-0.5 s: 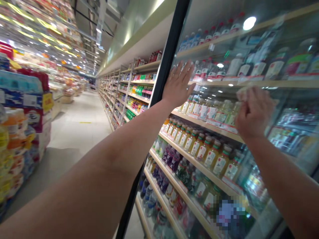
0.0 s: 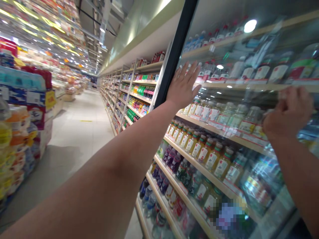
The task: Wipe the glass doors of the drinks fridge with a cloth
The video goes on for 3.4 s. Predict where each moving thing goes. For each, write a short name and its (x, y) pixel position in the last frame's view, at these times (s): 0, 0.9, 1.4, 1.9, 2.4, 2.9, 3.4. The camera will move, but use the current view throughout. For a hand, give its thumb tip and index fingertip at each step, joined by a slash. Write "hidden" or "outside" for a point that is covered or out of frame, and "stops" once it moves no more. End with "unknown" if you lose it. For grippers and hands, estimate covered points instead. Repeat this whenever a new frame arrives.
small white cloth: (289, 95) (267, 66) (215, 132) (295, 102) (195, 160) (229, 116) (278, 53)
right hand: (269, 107)/(272, 87) (261, 71)/(266, 56) (219, 145)/(208, 136) (282, 115)/(305, 94) (199, 173)/(186, 166) unknown

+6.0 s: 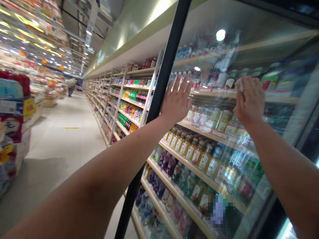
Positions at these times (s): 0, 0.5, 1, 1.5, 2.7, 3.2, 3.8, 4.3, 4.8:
small white cloth: (243, 84) (277, 118) (279, 122) (198, 127) hidden (197, 139) (194, 139) (214, 102) (234, 81)
left hand: (190, 99)/(193, 81) (191, 99)/(193, 82) (189, 100)/(193, 82) (190, 99)/(193, 83) (189, 100)/(193, 84) (194, 159)/(207, 149) (196, 158)/(204, 149) (210, 120)/(221, 116) (223, 98)/(239, 87)
right hand: (238, 92)/(243, 79) (269, 124)/(281, 112) (263, 121)/(282, 114) (193, 140)/(193, 127) unknown

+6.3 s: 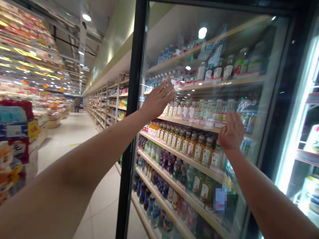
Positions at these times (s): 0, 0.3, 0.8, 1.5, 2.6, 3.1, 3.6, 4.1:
small white cloth: (168, 86) (176, 146) (162, 75) (157, 137) (192, 139) (182, 53) (204, 124) (179, 75)
left hand: (168, 102)/(177, 95) (170, 153)/(179, 152) (159, 88)/(169, 80) (152, 148)/(163, 142) (185, 148)/(193, 144) (178, 67)/(187, 59) (198, 135)/(205, 133) (176, 87)/(185, 82)

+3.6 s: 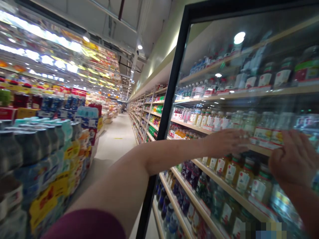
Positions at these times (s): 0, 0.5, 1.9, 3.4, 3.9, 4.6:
small white cloth: (244, 139) (216, 85) (192, 116) (214, 121) (214, 141) (203, 154)
left hand: (235, 150)/(246, 149) (210, 96)/(221, 91) (191, 127)/(199, 119) (210, 133)/(220, 127) (204, 151)/(220, 149) (194, 135)/(197, 118)
right hand: (276, 148)/(283, 131) (276, 149)/(283, 130) (278, 148)/(285, 131) (283, 149)/(287, 130) (216, 154)/(215, 137) (199, 168)/(194, 153)

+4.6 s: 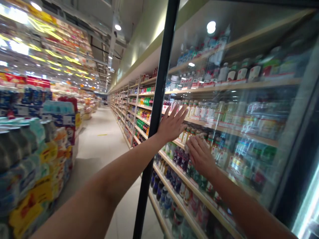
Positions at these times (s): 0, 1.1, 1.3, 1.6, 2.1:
small white cloth: (193, 140) (226, 69) (223, 76) (217, 99) (205, 148)
right hand: (191, 152)/(187, 140) (225, 76)/(233, 59) (220, 82)/(225, 69) (213, 106)/(218, 92) (204, 156)/(202, 146)

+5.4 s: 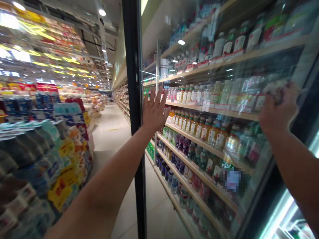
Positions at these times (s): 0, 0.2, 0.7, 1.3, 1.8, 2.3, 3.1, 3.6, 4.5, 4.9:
small white cloth: (278, 88) (255, 108) (268, 79) (271, 71) (263, 66) (223, 108) (236, 68) (238, 49) (217, 69) (223, 69)
right hand: (270, 98)/(282, 81) (247, 120)/(256, 106) (257, 93)/(269, 74) (259, 88)/(272, 69) (254, 77)/(268, 60) (224, 115)/(219, 102) (233, 79)/(238, 62) (234, 63)/(239, 42) (215, 76)/(216, 60) (221, 77)/(225, 61)

